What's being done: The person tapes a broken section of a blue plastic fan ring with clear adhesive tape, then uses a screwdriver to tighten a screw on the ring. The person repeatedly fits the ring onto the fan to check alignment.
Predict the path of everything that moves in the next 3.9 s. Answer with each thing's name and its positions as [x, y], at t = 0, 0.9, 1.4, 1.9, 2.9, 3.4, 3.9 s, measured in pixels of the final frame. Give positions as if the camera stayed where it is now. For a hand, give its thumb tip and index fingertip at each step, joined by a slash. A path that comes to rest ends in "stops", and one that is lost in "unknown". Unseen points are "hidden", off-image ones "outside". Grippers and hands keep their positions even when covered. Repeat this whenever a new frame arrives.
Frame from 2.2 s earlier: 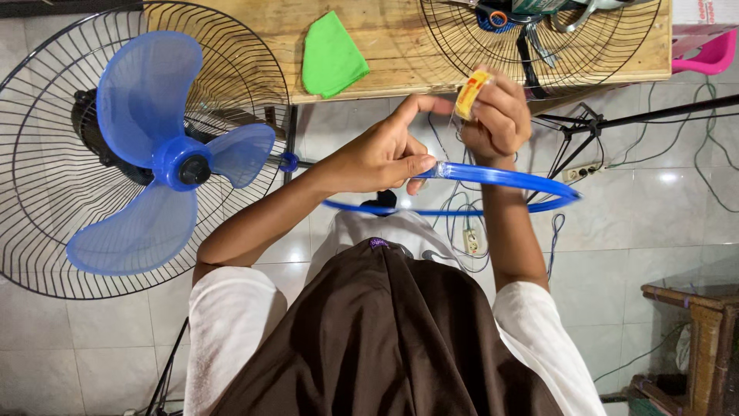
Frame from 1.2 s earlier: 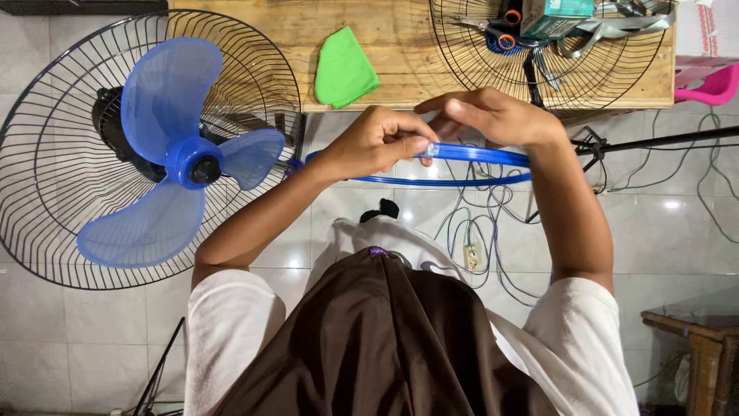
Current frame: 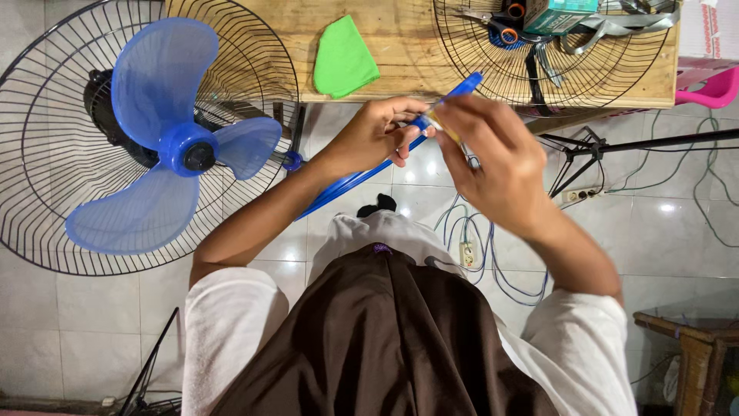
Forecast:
blue plastic fan ring: [390, 148] [430, 160] [433, 156] [413, 151] [417, 138] [457, 155] [445, 183]
roll of clear tape with yellow core: [455, 139] [431, 125] [468, 111] [437, 140] [441, 165] [455, 137] [471, 107]
left hand: [420, 129]/[433, 115] [423, 160]/[424, 139] [423, 153]/[441, 144] [408, 158]/[427, 151] [422, 115]/[427, 115] [433, 158]/[445, 132] [441, 172]/[466, 165]
right hand: [439, 130]/[443, 109] [418, 139]/[430, 145] [434, 132]/[439, 125] [463, 127]/[450, 101] [437, 177]/[434, 184] [434, 135]/[454, 135] [448, 78]/[470, 95]

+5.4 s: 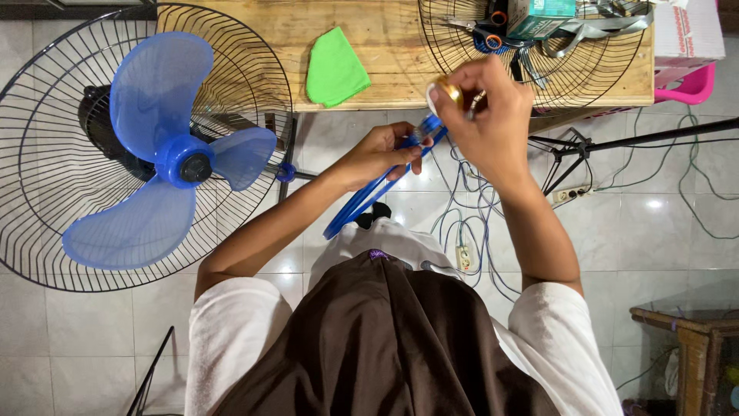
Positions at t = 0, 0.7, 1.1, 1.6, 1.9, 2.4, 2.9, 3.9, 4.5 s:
blue plastic fan ring: [390, 173] [404, 162] [416, 182] [438, 177] [395, 180] [418, 150] [431, 162] [424, 172] [403, 169]
roll of clear tape with yellow core: [446, 96] [415, 188] [406, 148] [425, 133] [424, 132] [453, 151] [445, 188] [438, 134] [445, 135]
left hand: [420, 152]/[427, 147] [408, 163]/[412, 160] [401, 171]/[409, 173] [405, 174]/[420, 155] [406, 163]/[423, 143] [425, 158]/[421, 163] [424, 160]/[424, 168] [426, 169]/[446, 157] [422, 182]/[439, 171]
right hand: [436, 88]/[457, 80] [402, 201]/[429, 197] [412, 166]/[426, 150] [411, 124]/[432, 132] [456, 172]/[456, 177] [444, 161]/[459, 148] [438, 187]/[458, 191] [453, 154]/[455, 137] [435, 150]/[431, 127]

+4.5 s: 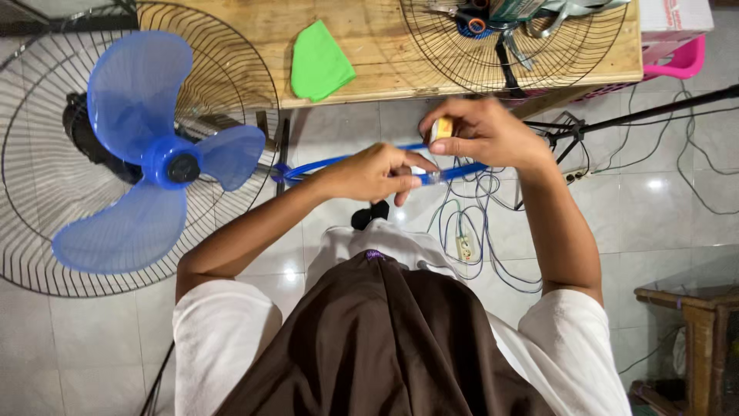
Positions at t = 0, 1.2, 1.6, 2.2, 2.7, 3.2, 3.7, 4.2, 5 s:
blue plastic fan ring: [398, 168] [451, 155] [444, 157] [454, 162] [431, 184] [432, 172] [416, 151] [406, 182] [410, 134]
roll of clear tape with yellow core: [440, 132] [445, 182] [441, 180] [445, 124] [445, 96] [417, 185] [432, 134] [437, 160] hidden
left hand: [417, 180]/[435, 169] [416, 134]/[412, 164] [417, 134]/[417, 143] [415, 134]/[422, 134] [433, 165]/[437, 176] [425, 159]/[435, 165] [410, 125]/[416, 136] [421, 155]/[419, 167] [419, 121]/[422, 132]
right hand: [430, 148]/[425, 125] [440, 187]/[449, 192] [438, 183]/[449, 189] [435, 133]/[450, 150] [433, 119]/[446, 118] [465, 88]/[461, 76] [527, 132]/[508, 137] [458, 138]/[414, 153] [440, 167]/[441, 163]

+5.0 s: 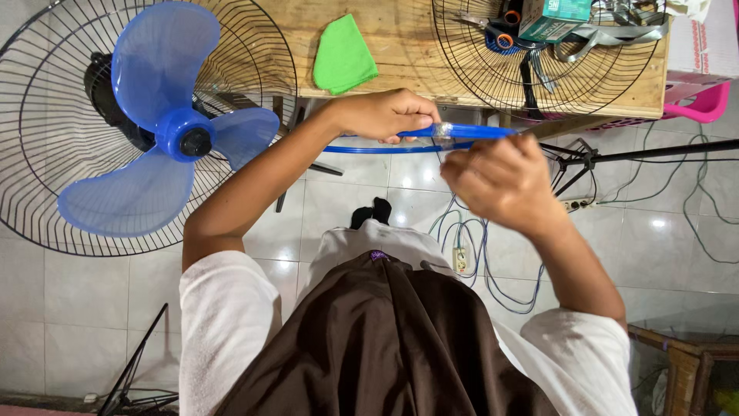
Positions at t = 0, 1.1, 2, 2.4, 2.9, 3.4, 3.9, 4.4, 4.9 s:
blue plastic fan ring: [421, 138] [423, 135] [403, 151] [416, 155] [415, 128] [393, 113] [390, 110] [386, 110] [399, 99]
roll of clear tape with yellow core: hidden hidden [425, 156] [445, 103] [427, 118] [401, 72] [398, 54] [404, 58] [400, 85]
left hand: [431, 126]/[433, 137] [443, 126]/[438, 131] [430, 113]/[445, 99] [427, 113]/[421, 114] [423, 90]/[412, 78] [408, 46]/[396, 25] [385, 47]/[385, 43] [398, 61]/[393, 38] [403, 93]/[405, 68]
right hand: [450, 174]/[452, 170] [443, 184]/[433, 168] [432, 183]/[438, 160] [457, 126]/[451, 122] [435, 105]/[438, 92] [416, 71]/[411, 67] [426, 41]/[410, 49] [433, 44]/[416, 48] [447, 71]/[428, 74]

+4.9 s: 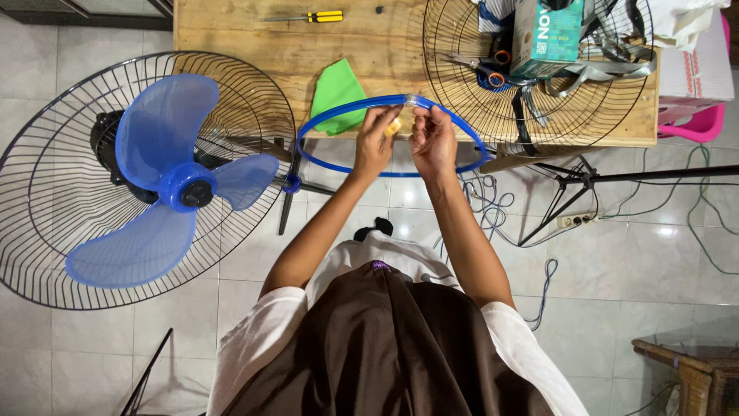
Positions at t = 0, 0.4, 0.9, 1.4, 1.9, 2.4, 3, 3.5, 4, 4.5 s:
blue plastic fan ring: [393, 136] [439, 158] [425, 164] [453, 172] [456, 170] [476, 173] [476, 166] [470, 164] [512, 160] [476, 235]
roll of clear tape with yellow core: [393, 124] [411, 168] [433, 194] [413, 202] [450, 188] [475, 187] [479, 226] [482, 232] [460, 228] [496, 134]
left hand: [396, 130]/[397, 108] [421, 172]/[412, 147] [431, 193]/[443, 192] [426, 203]/[430, 186] [433, 218]/[443, 193] [498, 150]/[479, 157] [487, 156]/[461, 149] [474, 160]/[455, 155] [477, 159]/[475, 154] [448, 189]/[481, 140]
right hand: [437, 109]/[418, 113] [467, 130]/[451, 139] [492, 146]/[468, 146] [501, 155]/[477, 154] [475, 163]/[491, 143] [457, 189]/[493, 167] [486, 205]/[486, 201] [496, 208]/[488, 209] [482, 212]/[463, 203] [491, 162]/[494, 136]

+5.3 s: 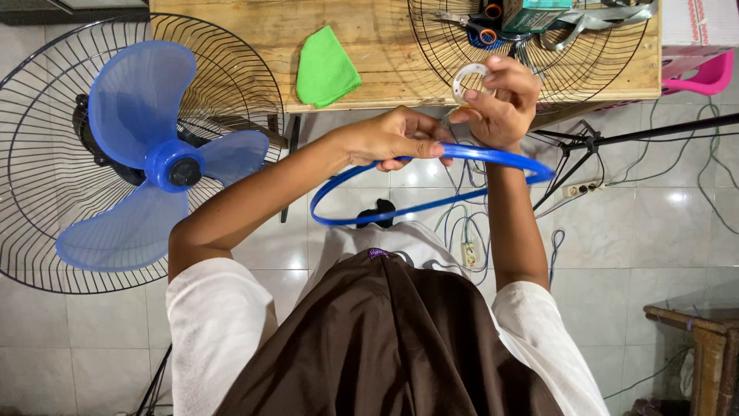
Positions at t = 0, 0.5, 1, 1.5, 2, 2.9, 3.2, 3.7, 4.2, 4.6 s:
blue plastic fan ring: [431, 183] [399, 186] [395, 149] [403, 148] [398, 146] [417, 121] [417, 138] [406, 115] [382, 104] [392, 104]
roll of clear tape with yellow core: [473, 84] [427, 126] [444, 94] [448, 69] [453, 162] [423, 131] [420, 117] [407, 102] [408, 96] [406, 77]
left hand: [442, 150]/[448, 154] [424, 157]/[435, 155] [416, 163]/[423, 153] [404, 115]/[407, 116] [421, 116]/[416, 118] [433, 56]/[419, 77] [419, 44]/[410, 72] [417, 53]/[414, 54] [409, 29]/[402, 41] [387, 76]/[380, 86]
right hand: [447, 123]/[464, 97] [466, 209]/[450, 208] [441, 97]/[433, 85] [434, 90]/[443, 52] [438, 171]/[445, 183] [413, 139]/[414, 142] [410, 128]/[410, 127] [401, 108]/[405, 96] [399, 105]/[405, 94] [396, 84]/[406, 72]

